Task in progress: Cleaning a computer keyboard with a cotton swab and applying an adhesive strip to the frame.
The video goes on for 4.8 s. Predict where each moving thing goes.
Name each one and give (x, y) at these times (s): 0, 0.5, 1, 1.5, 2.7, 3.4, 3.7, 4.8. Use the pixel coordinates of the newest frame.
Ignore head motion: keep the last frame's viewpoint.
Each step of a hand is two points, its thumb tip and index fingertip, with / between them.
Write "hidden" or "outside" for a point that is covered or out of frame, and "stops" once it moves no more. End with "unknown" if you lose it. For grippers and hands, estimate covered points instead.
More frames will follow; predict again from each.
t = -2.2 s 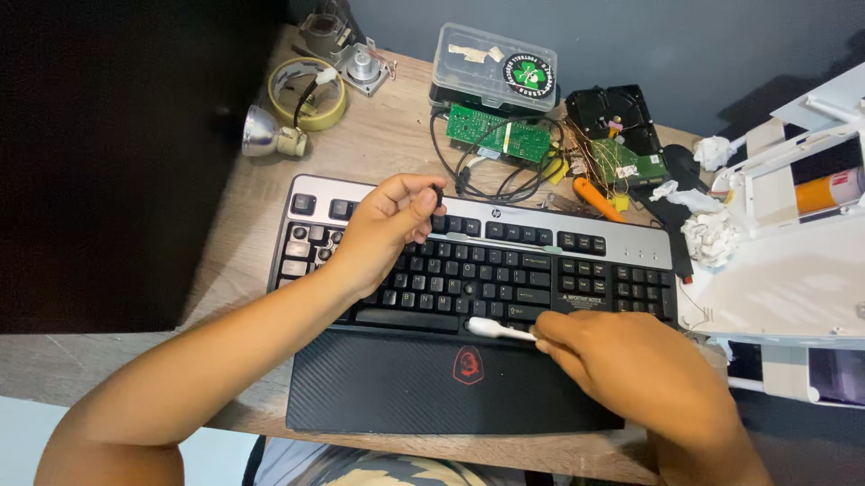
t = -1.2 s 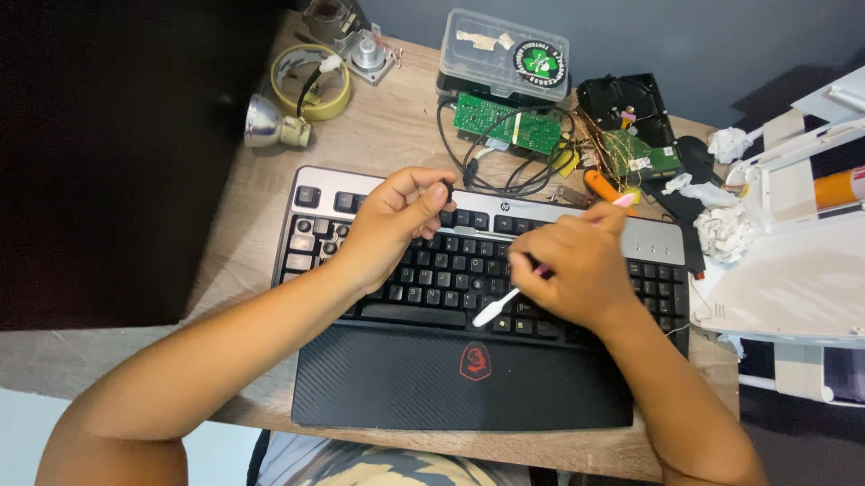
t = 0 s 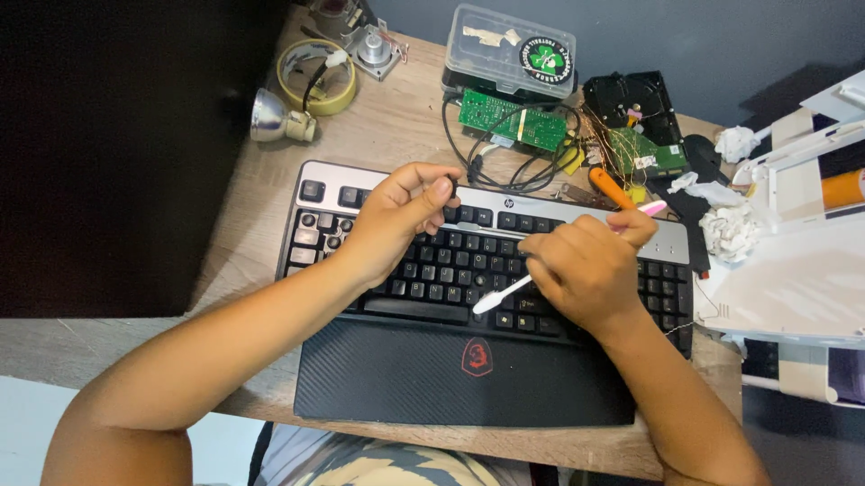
white and pink toothbrush: (524, 281) (520, 284) (526, 287) (523, 290) (535, 258) (533, 256) (532, 258) (517, 290)
right hand: (525, 250)/(528, 248) (517, 252)/(519, 254) (520, 249)/(529, 257) (519, 251)/(524, 262) (553, 222)/(538, 231) (553, 222)/(537, 232) (551, 223)/(536, 233) (512, 260)/(520, 265)

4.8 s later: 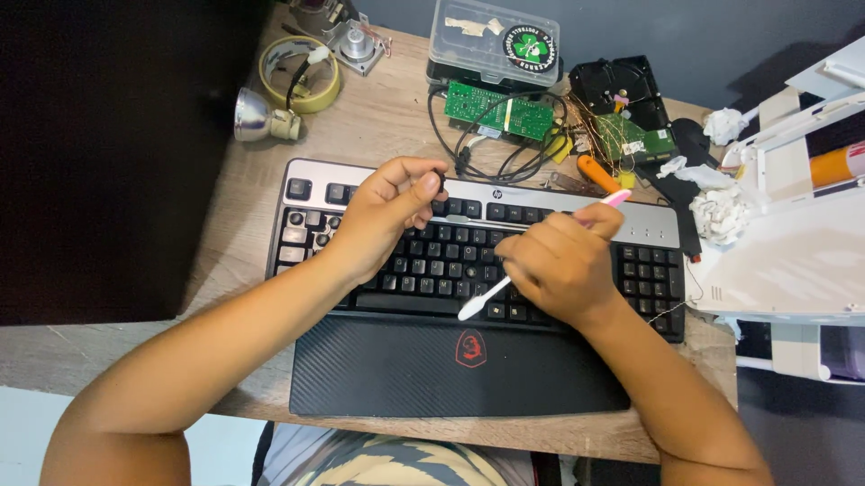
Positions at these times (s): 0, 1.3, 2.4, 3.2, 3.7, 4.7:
white and pink toothbrush: (506, 281) (505, 281) (516, 255) (513, 259) (512, 261) (508, 277)
right hand: (500, 251)/(508, 256) (499, 247)/(501, 252) (524, 218)/(508, 216) (518, 221)/(502, 220) (518, 223)/(502, 223) (515, 242)/(506, 246)

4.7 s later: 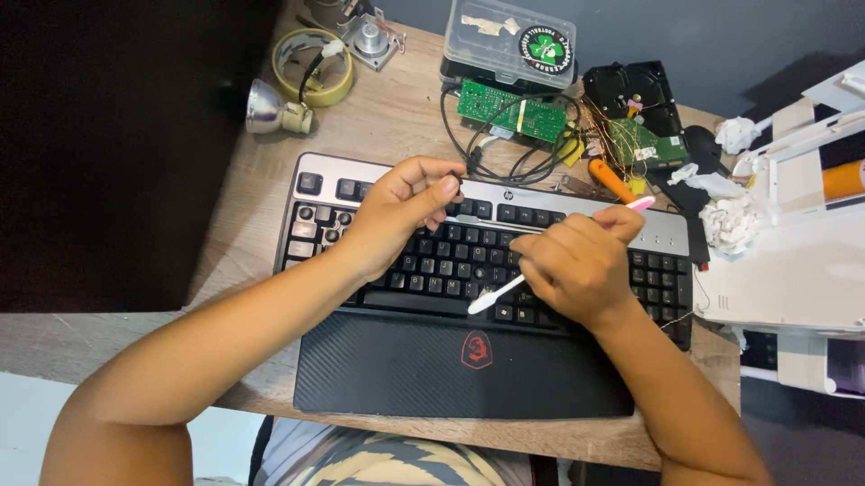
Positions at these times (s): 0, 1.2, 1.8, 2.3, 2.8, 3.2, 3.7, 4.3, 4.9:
white and pink toothbrush: (519, 279) (546, 216) (519, 208) stops
left hand: (452, 183)/(461, 170) (451, 187)/(461, 163) (451, 186)/(466, 167) (450, 187)/(464, 174) (456, 194)/(467, 172) (448, 191)/(461, 165) (463, 204)/(468, 173) (458, 196)/(468, 169) (457, 195)/(465, 166)
right hand: (527, 244)/(518, 248) (553, 221)/(534, 185) (529, 221)/(511, 192) (527, 223)/(509, 197) (527, 223)/(511, 198) (530, 223)/(513, 197) (526, 224)/(510, 198) stops

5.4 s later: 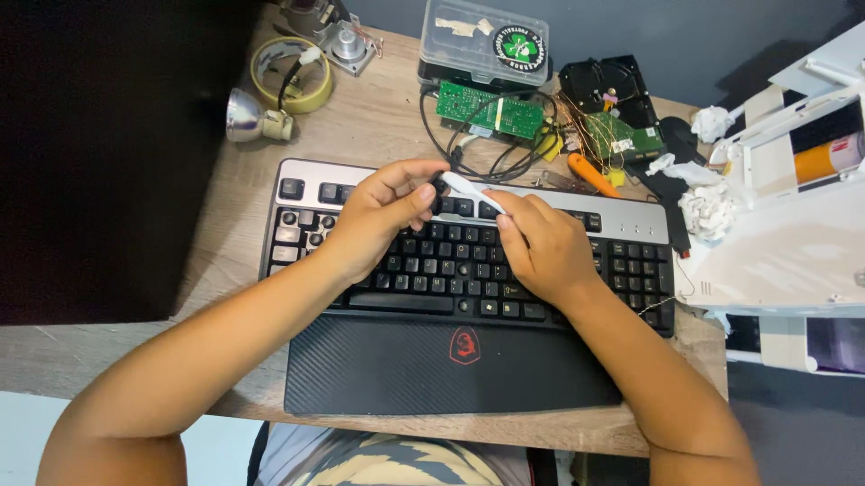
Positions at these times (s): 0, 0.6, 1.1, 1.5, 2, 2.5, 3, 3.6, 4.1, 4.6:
small black keycap: (438, 184) (433, 179) (429, 169) (439, 179) (438, 186) (437, 180) (441, 189) (440, 184) stops
left hand: (432, 190)/(441, 168) (426, 184)/(436, 162) (423, 177)/(428, 153) (435, 193)/(439, 163) stops

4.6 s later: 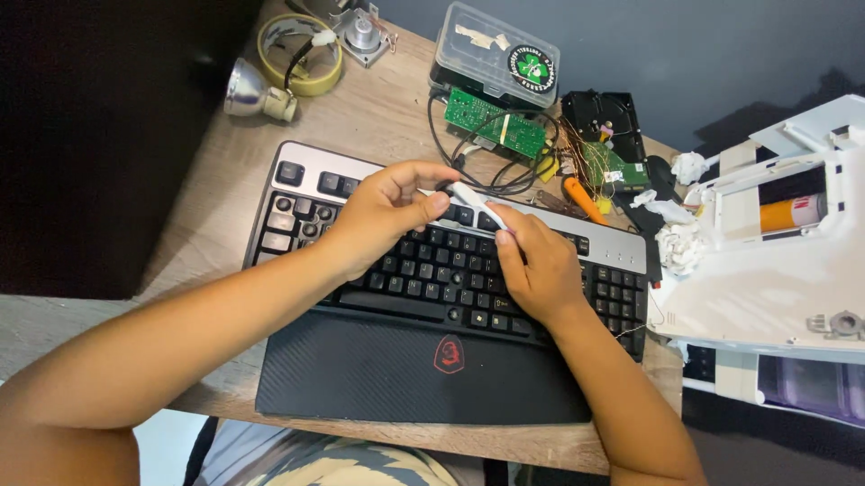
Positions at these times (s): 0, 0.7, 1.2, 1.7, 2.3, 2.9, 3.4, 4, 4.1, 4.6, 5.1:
white and pink toothbrush: (496, 219) (498, 217) (498, 217) (496, 220) (501, 219) (506, 284) (503, 279) (503, 280) (503, 279) (508, 286) (509, 290)
right hand: (502, 229)/(488, 203) (502, 228)/(488, 202) (505, 230)/(490, 203) (502, 234)/(490, 210) (510, 232)/(495, 208) (529, 304)/(515, 289) (543, 306)/(512, 277) (528, 305)/(514, 283) (527, 304)/(514, 282) (528, 311)/(524, 295) (528, 310)/(535, 310)

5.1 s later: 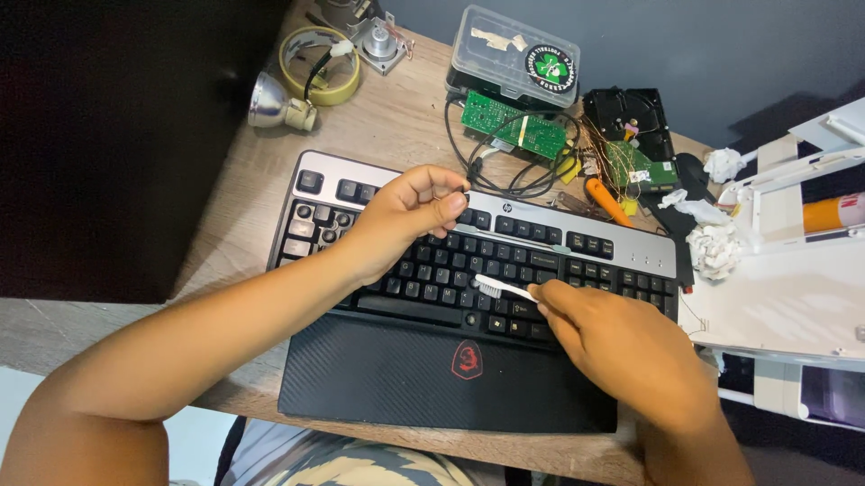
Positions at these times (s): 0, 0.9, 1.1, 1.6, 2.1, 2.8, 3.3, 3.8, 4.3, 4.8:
white and pink toothbrush: (526, 294) (522, 295) (524, 294) (523, 293) (522, 294) (521, 300) (519, 295) (522, 284) (525, 275) (524, 276)
right hand: (545, 316)/(553, 315) (542, 321)/(547, 310) (543, 316)/(551, 311) (541, 314)/(547, 310) (541, 319)/(540, 306) (536, 321)/(540, 310) (535, 317)/(544, 313) (539, 295)/(543, 299) (533, 277)/(527, 278) (533, 279)/(526, 282)

